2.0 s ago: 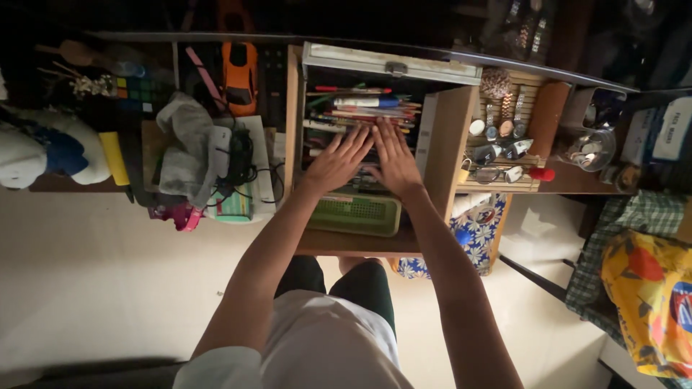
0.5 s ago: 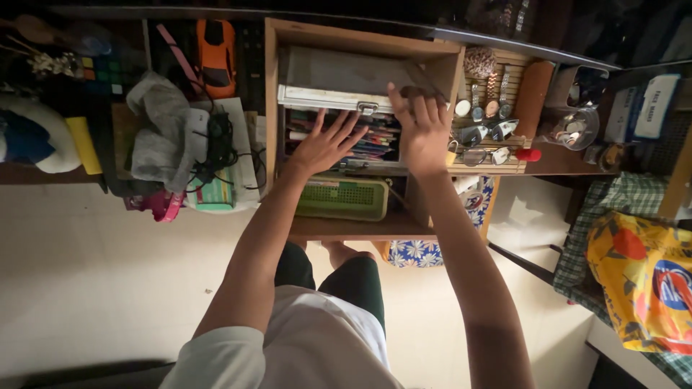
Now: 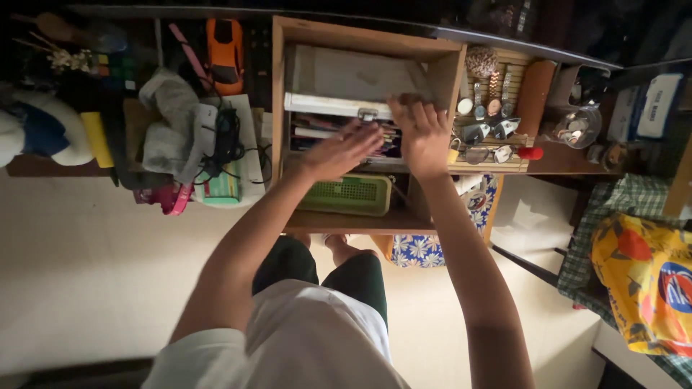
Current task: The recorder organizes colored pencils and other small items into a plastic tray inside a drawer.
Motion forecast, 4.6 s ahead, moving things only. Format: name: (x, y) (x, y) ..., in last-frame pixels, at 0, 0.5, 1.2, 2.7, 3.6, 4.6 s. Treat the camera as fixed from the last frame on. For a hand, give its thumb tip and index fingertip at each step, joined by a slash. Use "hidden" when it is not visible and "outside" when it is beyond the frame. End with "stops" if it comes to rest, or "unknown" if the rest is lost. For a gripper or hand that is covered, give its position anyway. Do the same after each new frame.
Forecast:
white hinged case with metal latch: (359, 92) (356, 112) (353, 112) (353, 115) (361, 111) (360, 114)
left hand: (361, 157)/(385, 138) (313, 159)/(308, 151) (314, 142)/(323, 143) (319, 150)/(314, 154) (316, 155)/(316, 158) (314, 138)/(291, 101)
right hand: (408, 122)/(392, 93) (378, 164)/(370, 145) (368, 166)/(371, 147) (362, 156)/(369, 150) (384, 150)/(386, 145) (369, 150)/(375, 147)

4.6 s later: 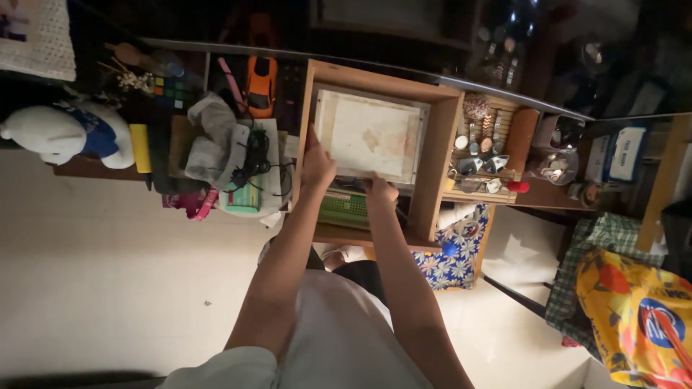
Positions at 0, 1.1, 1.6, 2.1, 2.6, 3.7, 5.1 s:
white hinged case with metal latch: (368, 136) (364, 140) (366, 138) (366, 142) (364, 137) (358, 123) (368, 121)
left hand: (326, 154)/(308, 120) (329, 163)/(331, 168) (343, 161)/(336, 166) (344, 168)/(339, 170) (345, 158)/(338, 159) (336, 152)/(325, 152) (347, 147)/(340, 149)
right hand: (374, 171)/(379, 169) (370, 176)/(385, 170) (374, 176)/(387, 174) (376, 177)/(392, 177) (380, 169)/(386, 166) (376, 160)/(370, 152) (369, 153)/(365, 156)

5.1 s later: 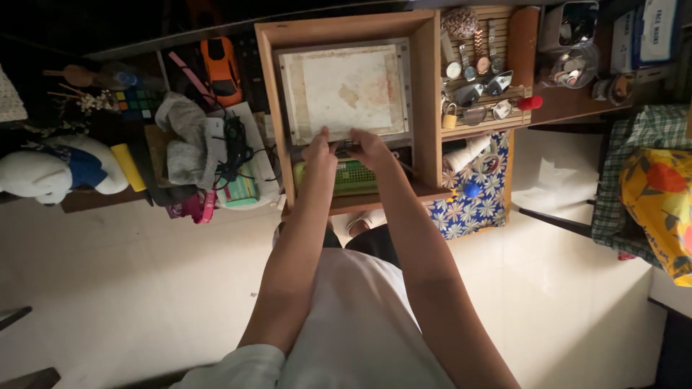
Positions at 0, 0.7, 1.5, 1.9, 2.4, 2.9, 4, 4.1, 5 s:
white hinged case with metal latch: (344, 93) (342, 92) (342, 85) (349, 78) (337, 55) (330, 43) stops
bunch of colored pencils: hidden hidden hidden (340, 103) (340, 103) (327, 70) (335, 86) (338, 92) (350, 103)
white markers with blue and green caps: hidden hidden hidden hidden (335, 60) (335, 60) (338, 73) (338, 78) (341, 181)
left hand: (326, 129)/(321, 132) (325, 124)/(323, 130) (290, 122)/(305, 110) (302, 130)/(310, 123) (309, 136)/(316, 133) (306, 131)/(320, 126) (301, 104)/(297, 84) (309, 103)/(307, 89) (309, 108)/(310, 103)
right hand: (353, 129)/(349, 132) (378, 129)/(370, 128) (385, 111)/(372, 107) (401, 100)/(381, 98) (398, 21)/outside (339, 119)/(332, 110) (360, 70)/(347, 50) (363, 69)/(350, 55) (362, 184)/(361, 167)

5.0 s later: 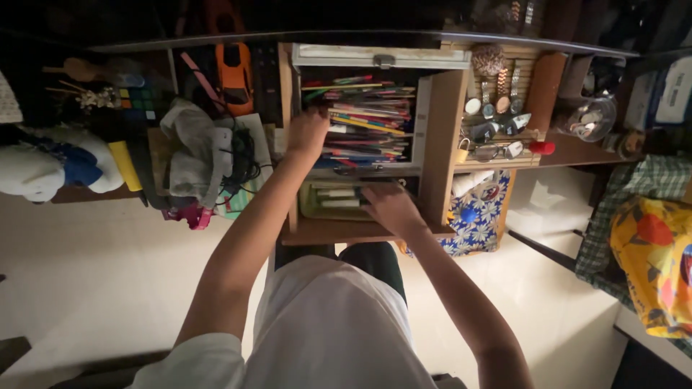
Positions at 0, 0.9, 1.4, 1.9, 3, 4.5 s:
bunch of colored pencils: (362, 122) (354, 135) (354, 135) (354, 135) (348, 140) (353, 142)
left hand: (318, 119)/(319, 113) (319, 187)/(320, 184) (348, 202)/(334, 187) (325, 197)/(333, 187) (320, 195)/(328, 190) (334, 143)/(336, 117)
right hand: (364, 208)/(366, 192) (394, 184)/(397, 183) (393, 185)/(381, 175) (402, 189)/(389, 177) (350, 159)/(354, 140) (380, 136)/(374, 119)

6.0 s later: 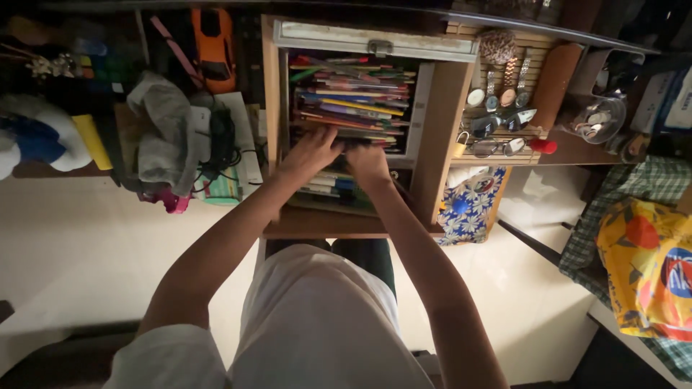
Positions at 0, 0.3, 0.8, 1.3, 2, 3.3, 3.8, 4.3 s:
green plastic tray: (341, 193) (341, 193) (341, 193) (341, 193) (345, 198) (435, 195) (365, 187) (351, 200)
white markers with blue and green caps: (330, 185) (330, 185) (330, 185) (330, 185) (330, 185) (425, 190) (368, 187) (338, 201)
short light blue pen: hidden hidden hidden hidden hidden (340, 177) (326, 176) hidden
left hand: (327, 147)/(333, 140) (323, 151)/(327, 144) (327, 148)/(336, 140) (347, 117)/(356, 106) (340, 186)/(324, 170) (319, 179)/(321, 177) (307, 193)/(308, 189) (339, 134)/(342, 128)
right hand: (350, 169)/(355, 161) (351, 167)/(350, 148) (387, 162)/(381, 140) (402, 111)/(389, 92) (381, 154)/(380, 133) (499, 208)/(481, 186) (428, 197)/(422, 174) (389, 189)/(376, 177)

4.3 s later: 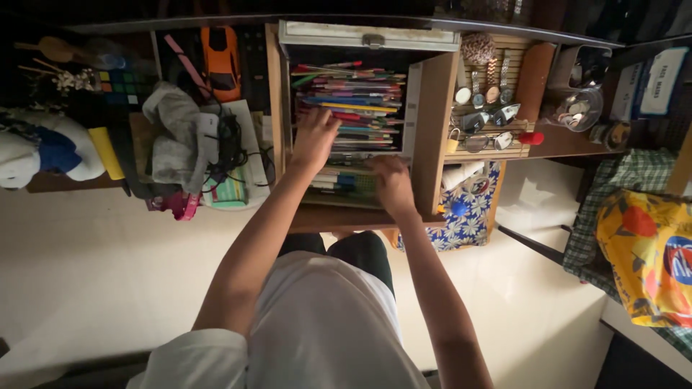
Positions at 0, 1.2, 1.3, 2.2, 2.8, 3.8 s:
white hinged case with metal latch: (357, 83) (351, 102) (349, 103) (343, 96) (345, 107) (345, 107)
left hand: (332, 129)/(335, 124) (312, 135)/(317, 127) (307, 141)/(319, 125) (317, 132)/(323, 124) (333, 185)/(331, 165) (322, 206)/(322, 194)
right hand: (381, 175)/(368, 163) (392, 147)/(399, 129) (389, 147)/(407, 130) (383, 138)/(398, 130) (379, 165)/(379, 160) (399, 156)/(384, 156)

